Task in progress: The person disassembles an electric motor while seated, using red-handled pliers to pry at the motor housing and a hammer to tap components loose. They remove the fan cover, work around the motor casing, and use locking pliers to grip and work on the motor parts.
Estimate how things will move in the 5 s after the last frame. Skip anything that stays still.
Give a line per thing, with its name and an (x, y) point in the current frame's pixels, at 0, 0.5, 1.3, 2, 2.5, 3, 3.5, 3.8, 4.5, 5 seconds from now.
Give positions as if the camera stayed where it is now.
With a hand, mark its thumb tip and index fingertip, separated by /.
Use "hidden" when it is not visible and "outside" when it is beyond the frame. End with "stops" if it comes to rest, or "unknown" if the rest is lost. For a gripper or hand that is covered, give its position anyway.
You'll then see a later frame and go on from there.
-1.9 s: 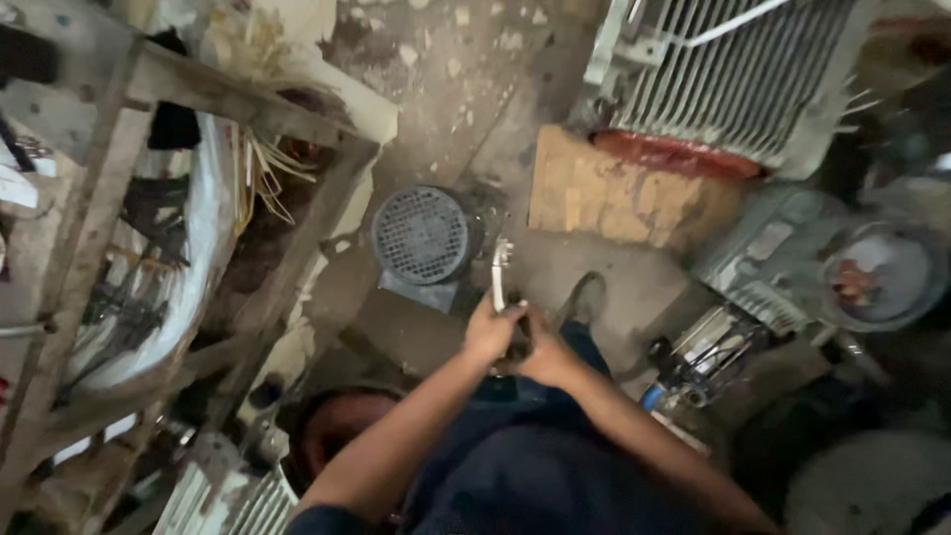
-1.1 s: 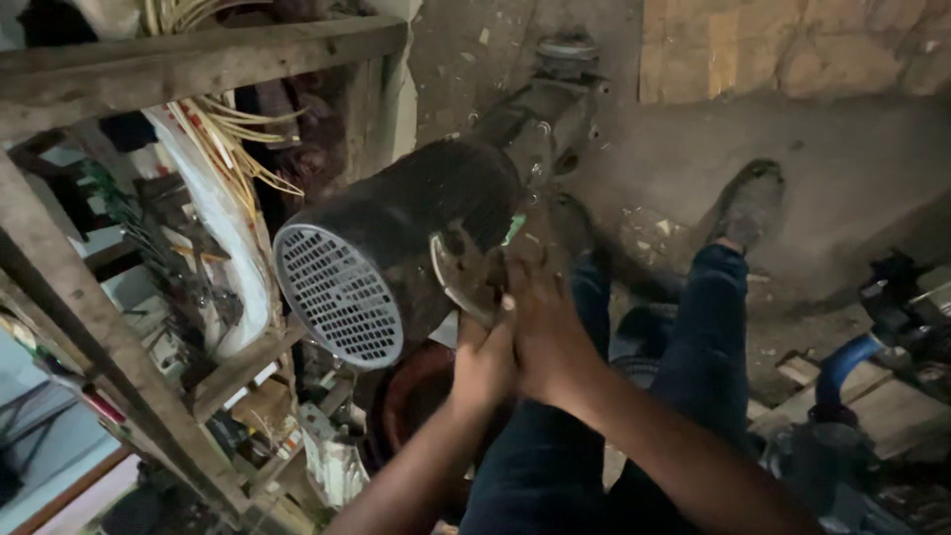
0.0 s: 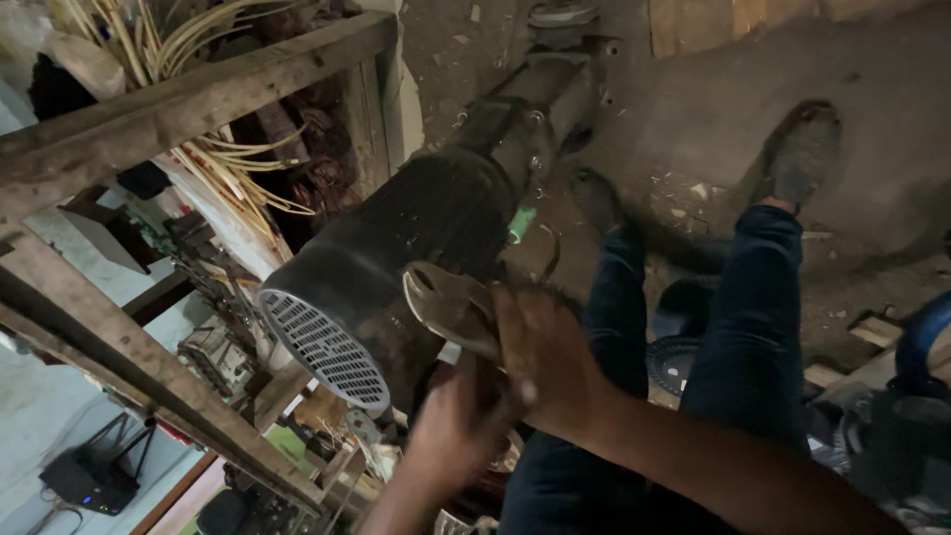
silver locking pliers: (458, 312) (477, 308) (586, 317) (592, 321) (580, 319) (584, 312) (608, 296) (631, 300) (603, 313) (559, 357)
black pump motor with grille fan cover: (409, 260) (401, 250) (425, 246) (429, 240) (430, 243) (426, 242) (426, 239) (422, 238) (400, 253) (400, 253)
left hand: (514, 399)/(489, 367) (374, 354)/(283, 282) (407, 359)/(346, 282) (415, 370)/(355, 285) (414, 368)/(356, 286) (410, 366)/(348, 284) (409, 363)/(344, 279) (400, 352)/(332, 275) (631, 488)/(559, 327) (611, 415)/(631, 350)
right hand: (485, 369)/(494, 289) (501, 391)/(511, 297) (571, 396)/(592, 299) (574, 400)/(602, 306) (567, 408)/(593, 310) (576, 390)/(597, 292) (603, 382)/(617, 288) (598, 409)/(597, 326) (601, 407)/(608, 315) (602, 434)/(620, 350)

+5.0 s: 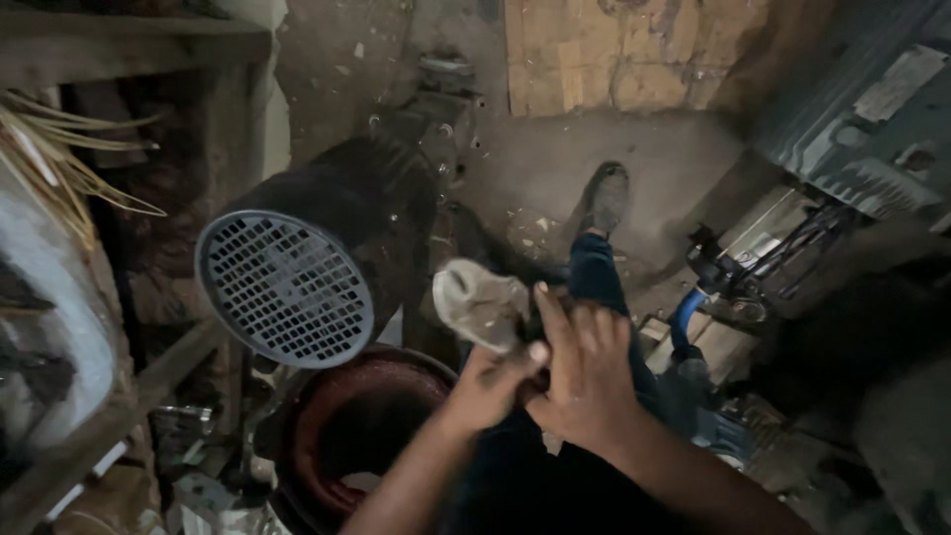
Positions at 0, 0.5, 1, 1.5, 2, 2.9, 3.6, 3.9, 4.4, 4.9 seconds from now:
silver locking pliers: (490, 312) (500, 319) outside hidden hidden outside (468, 249) (415, 286) (393, 291) (399, 283)
left hand: (539, 351)/(544, 301) (541, 367)/(558, 312) outside unknown
right hand: (527, 376)/(548, 288) (572, 468)/(648, 359) outside outside outside outside (528, 409)/(559, 248) (479, 392)/(460, 267) (433, 362)/(439, 258) (423, 362)/(436, 269)

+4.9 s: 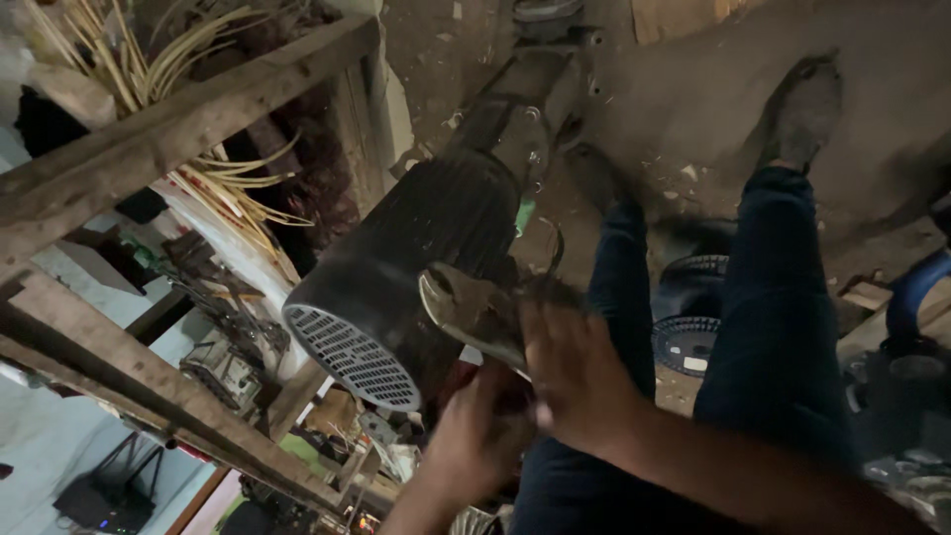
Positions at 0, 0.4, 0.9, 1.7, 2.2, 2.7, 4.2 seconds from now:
silver locking pliers: (478, 315) (481, 323) (512, 311) (561, 249) (564, 235) (574, 236) (549, 288)
left hand: (539, 413)/(521, 357) (371, 353)/(280, 290) (388, 368)/(316, 336) (625, 257)/(635, 251) (625, 253)/(640, 252) (635, 259)/(646, 249) (602, 321)/(606, 283)
right hand: (506, 394)/(515, 301) (529, 357)/(518, 317) (546, 389)/(550, 315) (655, 371)/(707, 340) (707, 351)/(711, 335) (697, 358)/(729, 332) (610, 380)/(616, 337)

